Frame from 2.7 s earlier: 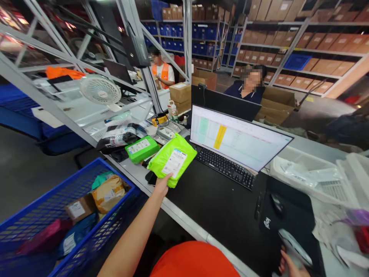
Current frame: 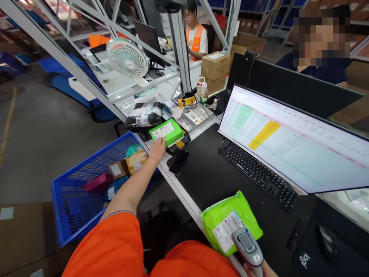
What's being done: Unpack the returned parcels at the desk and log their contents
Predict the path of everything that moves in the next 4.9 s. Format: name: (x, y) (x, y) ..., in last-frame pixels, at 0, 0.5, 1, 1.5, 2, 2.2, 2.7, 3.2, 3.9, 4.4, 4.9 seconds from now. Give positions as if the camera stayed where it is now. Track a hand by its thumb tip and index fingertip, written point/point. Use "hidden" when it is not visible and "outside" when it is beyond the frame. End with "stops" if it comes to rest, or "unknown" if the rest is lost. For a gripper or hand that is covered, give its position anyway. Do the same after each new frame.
small green wrapped box parcel: (166, 132) (171, 137) (207, 189) (203, 191) (203, 191) (205, 190) (206, 191) (211, 190) (211, 188) (209, 189) (206, 189)
grey handheld barcode scanner: hidden hidden (257, 219) (221, 196) (222, 217) (259, 222) (282, 256) stops
left hand: (164, 147)/(166, 138) (170, 151)/(169, 141) (201, 209)/(208, 205) (185, 214)/(187, 205) (177, 171)/(176, 167) (193, 182)/(191, 177) (197, 186)/(192, 179) (205, 188)/(201, 180) (210, 189)/(206, 180) (207, 189)/(205, 181) (194, 197)/(187, 195)

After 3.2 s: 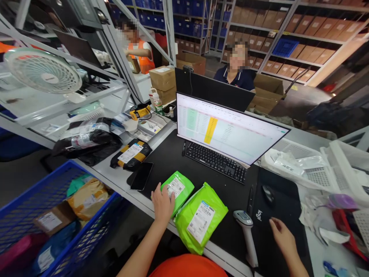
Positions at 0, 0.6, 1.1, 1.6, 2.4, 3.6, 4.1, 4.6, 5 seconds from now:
small green wrapped box parcel: (176, 191) (176, 190) (175, 191) (173, 193) (173, 191) (173, 188) (177, 199) (186, 194) (182, 193)
grey handheld barcode scanner: (245, 227) (245, 227) (245, 227) (245, 227) (245, 227) (245, 227) (247, 224) (213, 208) (214, 211)
left hand: (171, 191)/(166, 185) (176, 191)/(171, 184) (174, 192)/(171, 185) (162, 206)/(155, 208) (167, 205)/(162, 209) (165, 201)/(157, 202) (168, 187)/(162, 180) (180, 192)/(174, 182) (175, 188)/(170, 177)

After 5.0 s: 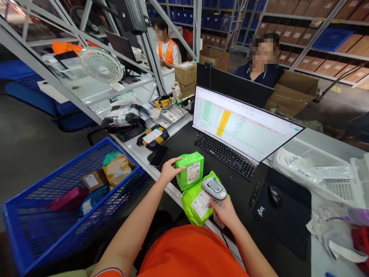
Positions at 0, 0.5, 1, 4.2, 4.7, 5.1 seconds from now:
small green wrapped box parcel: (190, 170) (184, 171) (195, 180) stops
black parcel with yellow tape: (153, 137) (153, 137) (153, 137) (173, 164) stops
grey handheld barcode scanner: (214, 189) (177, 208) (203, 208) (239, 218) hidden hidden
left hand: (184, 166)/(182, 158) (187, 156)/(184, 154) (192, 173)/(191, 168) (172, 167)/(170, 167) (173, 172)/(169, 171) (194, 199)/(194, 184)
right hand: (206, 200)/(205, 199) (179, 199)/(180, 198) (205, 220)/(201, 210) (232, 226)/(234, 227) unknown

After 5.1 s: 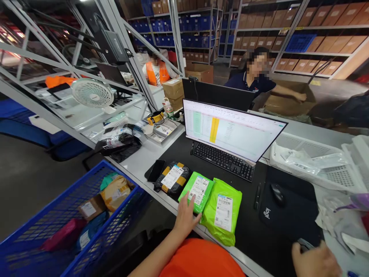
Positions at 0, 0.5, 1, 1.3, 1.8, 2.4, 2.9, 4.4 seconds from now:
lime green poly mailer bag: (223, 210) (223, 210) (223, 210) (223, 210) (223, 210) (227, 212) (228, 216) (229, 217)
slim black utility knife: (257, 195) (257, 195) (257, 195) (257, 195) (257, 195) (257, 195) (257, 195) (278, 224)
left hand: (197, 211)/(194, 195) (201, 210)/(206, 198) (198, 204)/(197, 190) (195, 201)/(192, 189) (206, 215)/(207, 203) (215, 234)/(214, 211) (201, 211)/(202, 207) (216, 210)/(215, 201)

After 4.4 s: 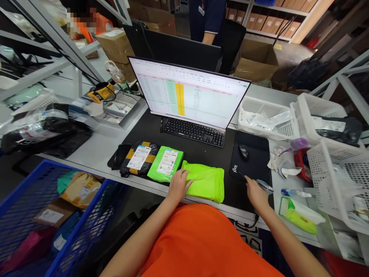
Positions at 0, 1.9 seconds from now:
lime green poly mailer bag: (204, 182) (200, 188)
left hand: (191, 179)/(189, 172) (195, 202)/(191, 183)
right hand: (249, 184)/(246, 177) (193, 206)/(188, 197)

